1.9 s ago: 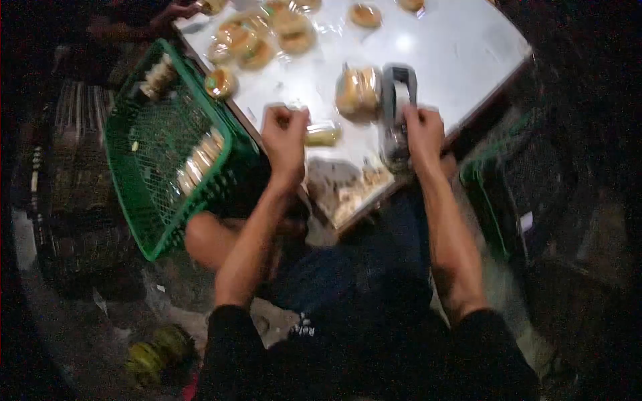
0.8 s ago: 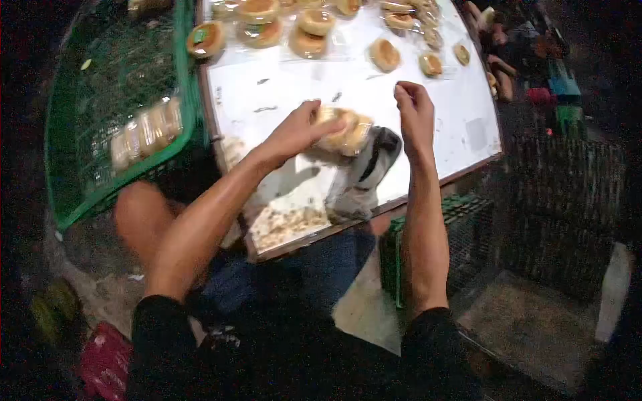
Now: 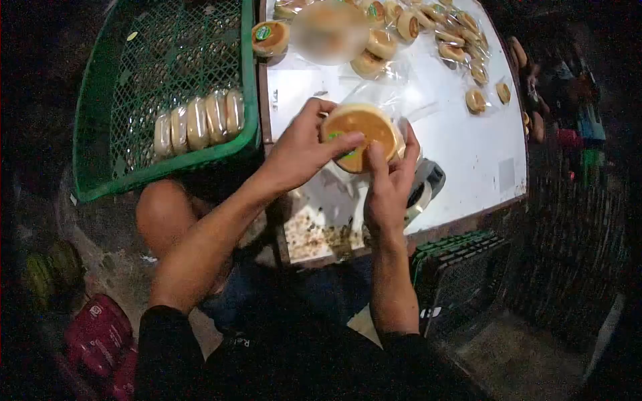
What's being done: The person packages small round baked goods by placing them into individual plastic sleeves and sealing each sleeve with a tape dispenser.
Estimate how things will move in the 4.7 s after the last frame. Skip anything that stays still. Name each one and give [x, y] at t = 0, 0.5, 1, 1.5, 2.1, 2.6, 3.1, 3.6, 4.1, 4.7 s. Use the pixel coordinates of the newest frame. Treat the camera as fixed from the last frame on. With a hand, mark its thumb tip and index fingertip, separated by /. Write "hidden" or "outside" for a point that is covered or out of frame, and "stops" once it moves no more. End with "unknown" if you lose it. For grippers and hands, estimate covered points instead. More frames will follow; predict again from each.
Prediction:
round bun in clear sleeve: [359, 137] [383, 211] [317, 248] [336, 206] [336, 234] [326, 197] [314, 216] [356, 192] [345, 198] [336, 224]
left hand: [356, 128]/[338, 117] [361, 219]/[366, 206] [342, 165]/[327, 184] [340, 147]/[334, 145] [358, 245]/[331, 194] [323, 151]/[329, 159] [325, 193]/[298, 120] [373, 212]/[361, 202] [356, 181]/[345, 174] [355, 212]/[345, 198]
right hand: [376, 143]/[396, 119] [419, 242]/[417, 234] [414, 242]/[407, 227] [425, 191]/[416, 182] [434, 228]/[422, 216] [340, 211]/[375, 180] [342, 213]/[344, 191] [391, 214]/[382, 210] [415, 225]/[402, 229] [360, 226]/[363, 205]

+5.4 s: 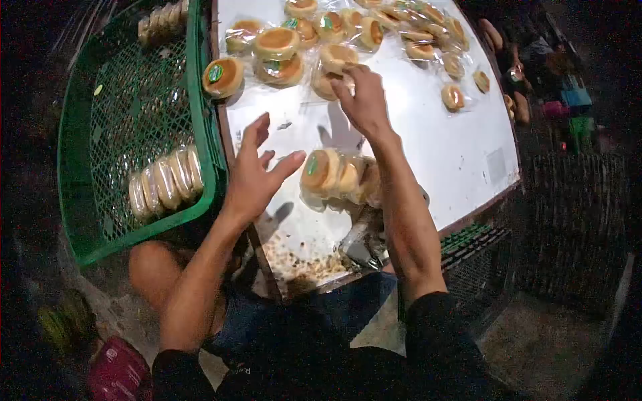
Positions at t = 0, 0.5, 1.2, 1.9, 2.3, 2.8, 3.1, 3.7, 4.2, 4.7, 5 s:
round bun in clear sleeve: [339, 58] [288, 222] [316, 302] [287, 271] [298, 243] [311, 220] [306, 221] [322, 255] [306, 172] hidden hidden
round bun in clear sleeve: [327, 84] [327, 84] [327, 84] [327, 84] [327, 84] [327, 84] [327, 84] [327, 84] [327, 84] [300, 155] [321, 190]
left hand: [301, 156]/[264, 120] [253, 169]/[269, 158] [318, 283]/[314, 265] [285, 254]/[276, 226] [288, 239]/[270, 244] [322, 204]/[316, 170] [310, 214]/[304, 185] [317, 249]/[308, 217] [313, 170]/[284, 143] [235, 130]/[260, 125] [270, 188]/[278, 178]
right hand: [334, 88]/[341, 76] [315, 235]/[324, 206] [363, 308]/[369, 295] [297, 265]/[302, 258] [329, 253]/[344, 235] [386, 249]/[399, 235] [411, 229]/[410, 231] [320, 255]/[311, 231] [347, 97]/[364, 117] [322, 155]/[323, 123] [326, 235]/[356, 197]

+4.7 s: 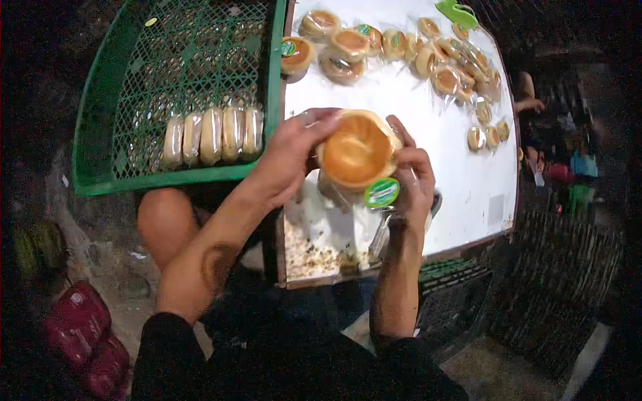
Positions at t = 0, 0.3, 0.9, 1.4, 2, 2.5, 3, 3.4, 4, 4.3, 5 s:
round bun in clear sleeve: [356, 150] [364, 188] [367, 211] [343, 257] [338, 261] [350, 240] [347, 226] [349, 253] [343, 201] [339, 177] [339, 177]
round bun in clear sleeve: [350, 43] [350, 43] [350, 43] [350, 43] [350, 43] [350, 43] [350, 43] [350, 43] [350, 43] [363, 42] [382, 267]
left hand: [332, 109]/[339, 112] [345, 171]/[339, 164] [350, 244]/[361, 227] [380, 275]/[366, 234] [369, 249]/[370, 208] [354, 220]/[338, 212] [363, 210]/[348, 195] [371, 250]/[366, 238] [357, 160]/[324, 121] [335, 137]/[313, 104] [374, 265]/[374, 254]
right hand: [402, 157]/[403, 132] [379, 225]/[406, 200] [424, 272]/[420, 263] [414, 262]/[412, 249] [373, 260]/[392, 248] [407, 252]/[422, 237] [409, 268]/[400, 271] [373, 260]/[382, 237] [359, 79]/[369, 55] [356, 46]/[370, 37] [424, 282]/[415, 276]

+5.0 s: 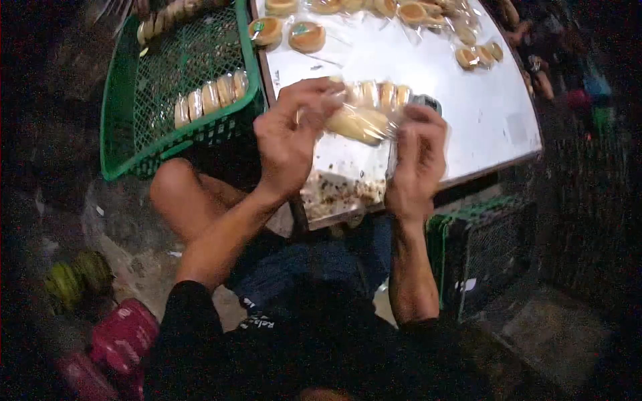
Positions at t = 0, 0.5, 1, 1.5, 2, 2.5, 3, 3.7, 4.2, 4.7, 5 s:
round bun in clear sleeve: [357, 123] [358, 177] [322, 158] [336, 148] [334, 149] [340, 157] [299, 89] [297, 92] stops
round bun in clear sleeve: [306, 37] [306, 37] [306, 37] [306, 37] [306, 37] [306, 37] [306, 37] [339, 101] [341, 153] [345, 158] [338, 152]
left hand: [331, 101]/[334, 100] [371, 145]/[358, 116] [327, 127]/[324, 112] [343, 121]/[331, 124] [338, 113]/[328, 107] [354, 132]/[344, 123] [322, 81]/[301, 75] [321, 64]/[302, 42] [318, 116]/[327, 126] [376, 157]/[361, 121] [330, 111]/[331, 113]
right hand: [407, 124]/[400, 127] [409, 138]/[404, 133] [334, 141]/[342, 116] [353, 126]/[352, 127] [432, 155]/[427, 162] [357, 146]/[368, 128] [367, 54]/[370, 55] outside [428, 138]/[420, 133] [415, 143]/[413, 135] [336, 142]/[341, 118]

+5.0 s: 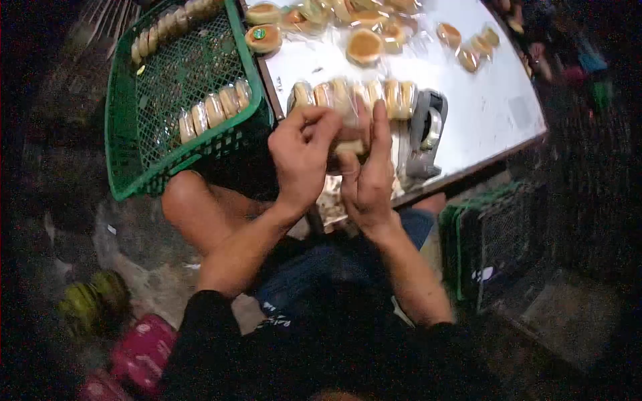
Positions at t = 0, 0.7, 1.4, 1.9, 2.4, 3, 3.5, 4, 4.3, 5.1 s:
round bun in clear sleeve: [358, 95] [358, 95] [358, 95] [358, 95] [355, 87] [352, 77] [186, 119] [180, 135] stops
round bun in clear sleeve: [341, 95] [341, 95] [341, 95] [341, 95] [338, 90] [334, 84] [235, 109] [166, 140] stops
round bun in clear sleeve: [302, 97] [302, 97] [302, 97] [302, 97] hidden hidden [155, 150] [145, 157] stops
round bun in clear sleeve: [346, 152] [339, 161] [363, 152] [371, 164] [326, 109] [198, 137] [145, 157] [135, 164] stops
round bun in clear sleeve: hidden hidden hidden hidden hidden hidden [283, 14] [301, 3] [313, 8] [383, 135]
left hand: [337, 113]/[338, 115] [326, 136]/[307, 94] [357, 119]/[343, 120] [365, 133]/[356, 132] [326, 105]/[307, 69] [324, 98]/[319, 61] [147, 172]/[140, 135] [298, 39]/[272, 14] [290, 36]/[266, 25] [329, 78]/[335, 84]
right hand: [346, 143]/[349, 119] [345, 144]/[337, 136] [438, 155]/[433, 162] [401, 176]/[395, 179] [358, 120]/[364, 109] [362, 96]/[343, 54] [157, 153]/[145, 122] [289, 14]/outside [308, 25]/[311, 5] [415, 121]/[409, 120]

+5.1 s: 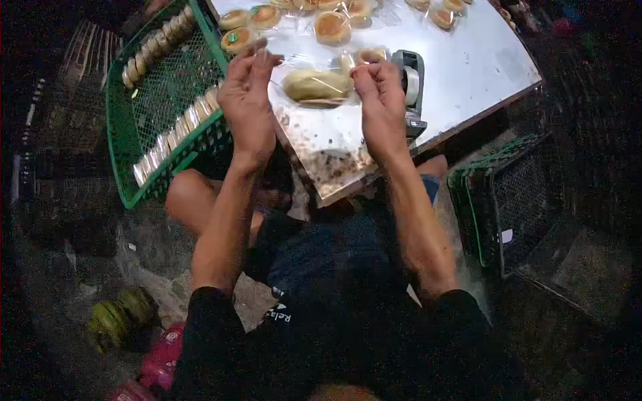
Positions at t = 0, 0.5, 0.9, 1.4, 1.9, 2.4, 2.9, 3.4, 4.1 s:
round bun in clear sleeve: [315, 86] [272, 97] [252, 88] [264, 128] [278, 128] [286, 117] [286, 99] [336, 119] [319, 121]
left hand: [263, 55]/[275, 59] [239, 59]/[218, 52] [256, 65]/[262, 70] [272, 87]/[258, 58] [283, 89]/[267, 64] [292, 91]/[283, 76] [284, 88]/[276, 91] [320, 91]/[304, 90] [313, 83]/[303, 79]
right hand: [362, 73]/[360, 75] [316, 43]/[313, 44] [265, 90]/[281, 54] [285, 107]/[291, 86] [295, 100]/[298, 76] [303, 106]/[302, 94] [324, 73]/[325, 87] [419, 103]/[423, 116] [330, 111]/[330, 109]

